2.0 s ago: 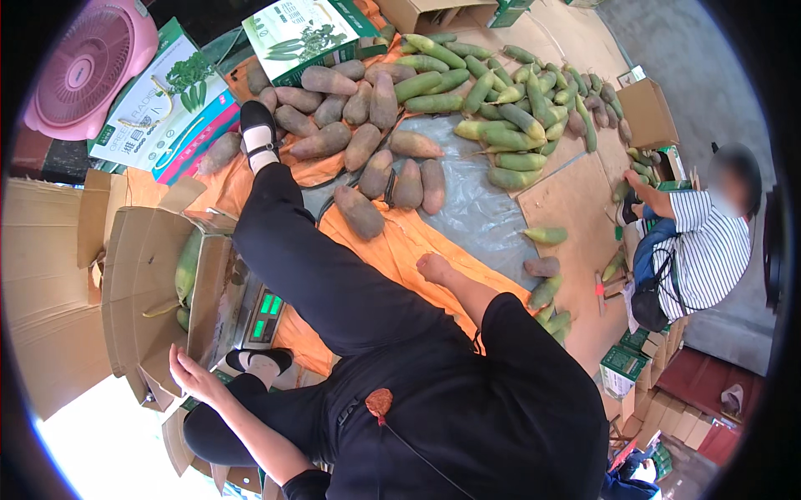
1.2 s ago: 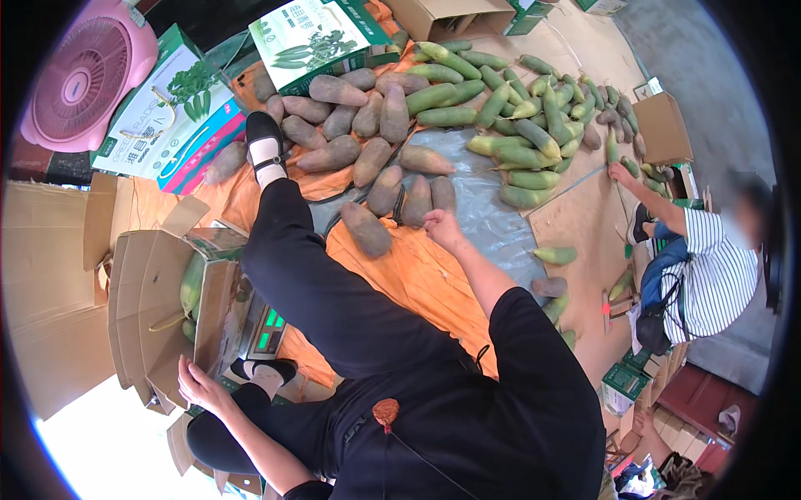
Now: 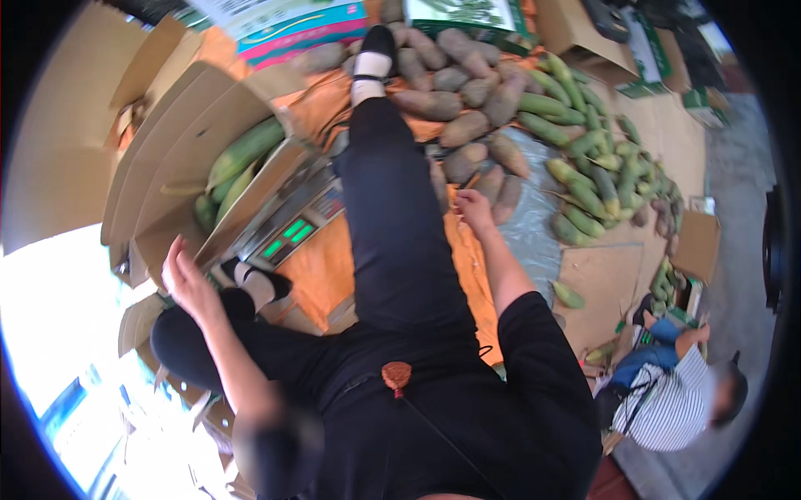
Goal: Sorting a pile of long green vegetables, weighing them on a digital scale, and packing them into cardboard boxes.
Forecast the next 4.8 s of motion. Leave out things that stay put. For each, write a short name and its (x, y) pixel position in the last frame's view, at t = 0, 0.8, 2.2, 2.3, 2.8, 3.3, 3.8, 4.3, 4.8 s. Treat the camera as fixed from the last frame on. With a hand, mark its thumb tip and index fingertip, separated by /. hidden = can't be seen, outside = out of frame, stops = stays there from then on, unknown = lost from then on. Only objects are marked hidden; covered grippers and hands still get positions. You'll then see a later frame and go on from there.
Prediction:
left hand: (180, 251)/(179, 237) (137, 269)/(140, 251) (272, 322)/(256, 307) (276, 326)/(259, 312) (295, 332)/(285, 319) (286, 325)/(278, 314) (281, 325)/(277, 309) (264, 309)/(266, 292) (254, 297)/(259, 280)
right hand: (456, 198)/(456, 193) (392, 78)/(385, 71) (296, 114)/(296, 103) (298, 111)/(298, 102) (305, 102)/(305, 95) (301, 102)/(299, 96) (309, 104)/(306, 98) (294, 115)/(291, 99) (293, 114)/(289, 94)

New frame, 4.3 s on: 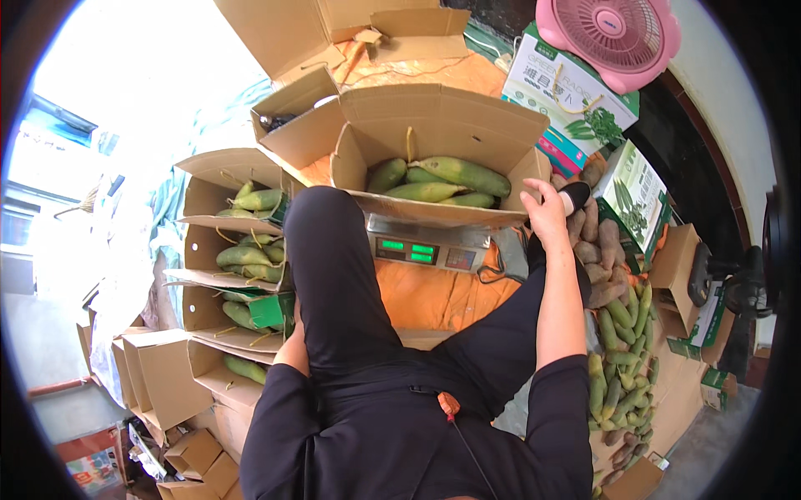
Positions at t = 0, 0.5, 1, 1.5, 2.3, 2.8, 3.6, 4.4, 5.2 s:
left hand: (325, 273)/(339, 263) (329, 258)/(344, 250) (324, 268)/(338, 263) (317, 266)/(328, 262) (292, 272)/(299, 266) (273, 298)/(278, 289) (274, 178)/(277, 164) (348, 169)/(337, 133) (345, 159)/(332, 128)
right hand: (524, 195)/(527, 183) (525, 194)/(531, 180) (524, 194)/(530, 180) (522, 197)/(529, 181) (521, 197)/(528, 181) (523, 198)/(532, 182) (511, 191)/(518, 178) (595, 245)/(597, 235) (481, 396)/(481, 395)

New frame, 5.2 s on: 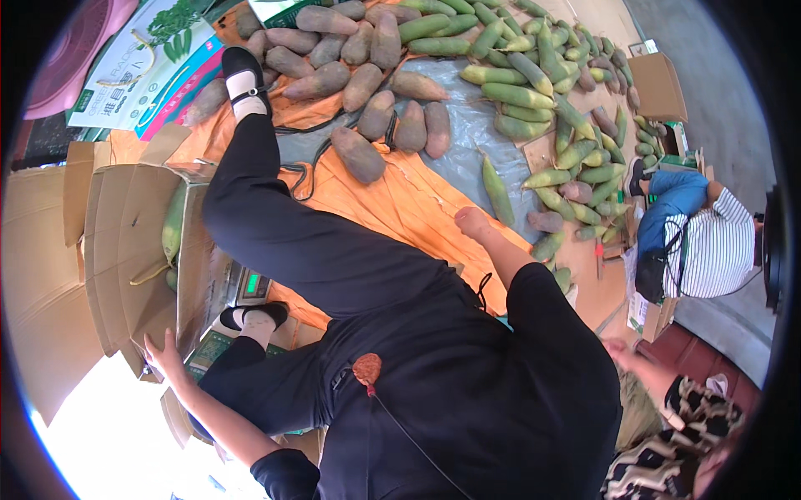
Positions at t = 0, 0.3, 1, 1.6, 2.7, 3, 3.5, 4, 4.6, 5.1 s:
printed carton with yellow rope handles: hidden (624, 242) (624, 242) (624, 242) (525, 146) (492, 87) (448, 101) (268, 72) (274, 91) (284, 83)
left hand: (166, 330)/(144, 333) (167, 323)/(145, 326) (168, 327)/(145, 330) (172, 326)/(146, 330) (175, 324)/(147, 328) (177, 323)/(148, 329) (177, 320)/(148, 328) (177, 321)/(149, 329) (178, 317)/(148, 326) (165, 341)/(142, 340)
right hand: (455, 220)/(454, 217) (455, 228)/(454, 226) (359, 239)/(361, 228) (351, 213)/(351, 203) (489, 80)/(505, 27) (556, 70)/(583, 31) (474, 103)/(485, 98) (311, 89)/(319, 82) (261, 129)/(271, 113) (196, 147)/(208, 127)

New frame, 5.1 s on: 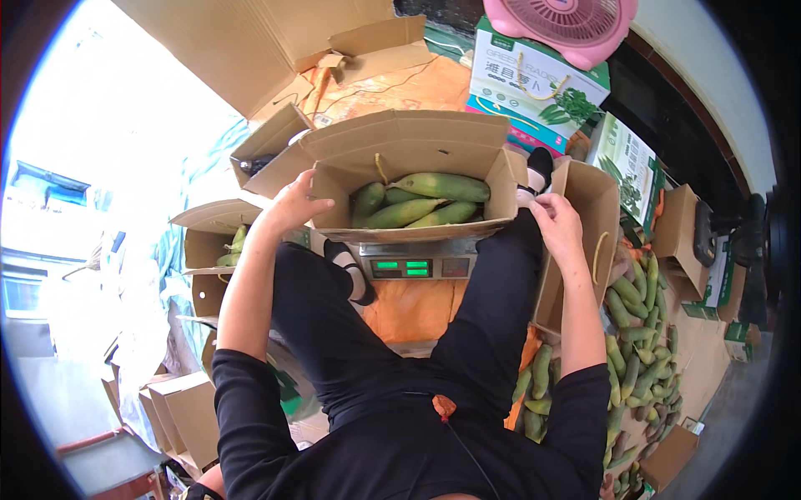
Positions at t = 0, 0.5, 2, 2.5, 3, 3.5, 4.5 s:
open cardboard box filled with green radishes: (413, 181) (415, 185) (126, 316) (203, 414) (248, 421) (264, 382) hidden
left hand: (330, 204)/(309, 170) (334, 193)/(319, 183) (98, 358)/(105, 354) (179, 446)/(182, 451) (218, 449)/(216, 451) (233, 408)/(232, 409) (252, 277)/(255, 268)
right hand: (533, 205)/(542, 204) (507, 190)/(520, 191) (191, 226)/(217, 229) (248, 402)/(259, 400) (296, 415)/(304, 413) (313, 384)/(317, 380) (598, 278)/(613, 276)

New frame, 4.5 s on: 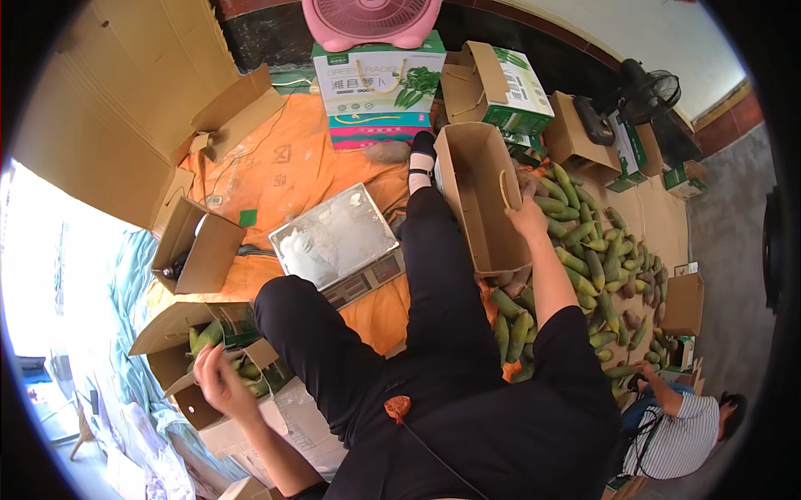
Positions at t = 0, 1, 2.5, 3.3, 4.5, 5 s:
printed carton with yellow rope handles: (482, 200) (330, 127) (312, 230) (316, 229) (322, 233) (322, 232)
tapered green radish: hidden hidden hidden (476, 317) hidden (495, 170)
left hand: (221, 359)/(219, 350) (311, 282)/(288, 247) (308, 275)/(309, 268) (313, 274)/(312, 260) (323, 280)/(323, 271) (323, 279)/(324, 268)
right hand: (511, 209)/(524, 200) (447, 98)/(438, 72) (454, 168)/(448, 163) (488, 301)/(491, 304) (494, 286)/(495, 288) (537, 169)/(532, 160)

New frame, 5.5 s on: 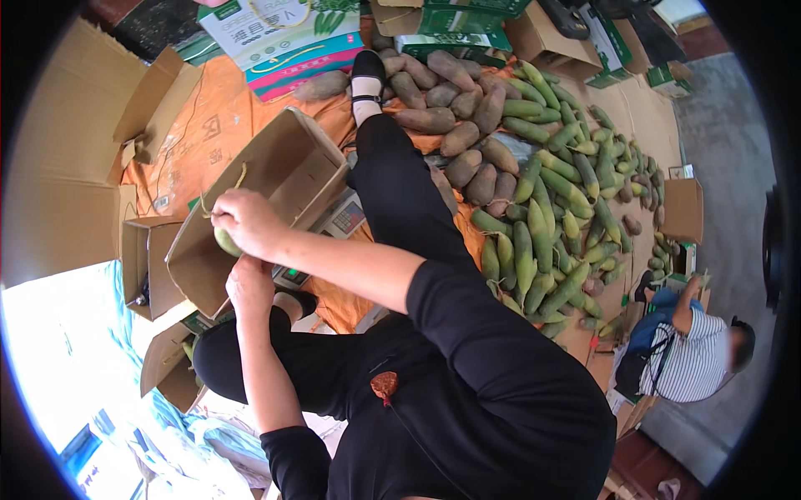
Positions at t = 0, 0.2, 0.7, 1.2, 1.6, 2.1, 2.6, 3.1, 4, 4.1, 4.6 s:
printed carton with yellow rope handles: (257, 206) (255, 213) (254, 213) (254, 211) (254, 215) (255, 213) (252, 214) (253, 208) (247, 220) (258, 208) (252, 217)
tapered green radish: (229, 237) (247, 244) (272, 216) stops
plump green radish: hidden hidden hidden hidden hidden hidden (427, 80) (253, 217) (301, 203) stops
right hand: (216, 220)/(222, 220) (233, 218)/(234, 213) (394, 125)/(392, 121) (414, 223)/(412, 212) (443, 230)/(438, 215) (428, 203)/(427, 183) (414, 103)/(437, 43) (269, 218)/(243, 204) (482, 159)/(489, 157) (488, 162)/(498, 155) (486, 166)/(500, 168)

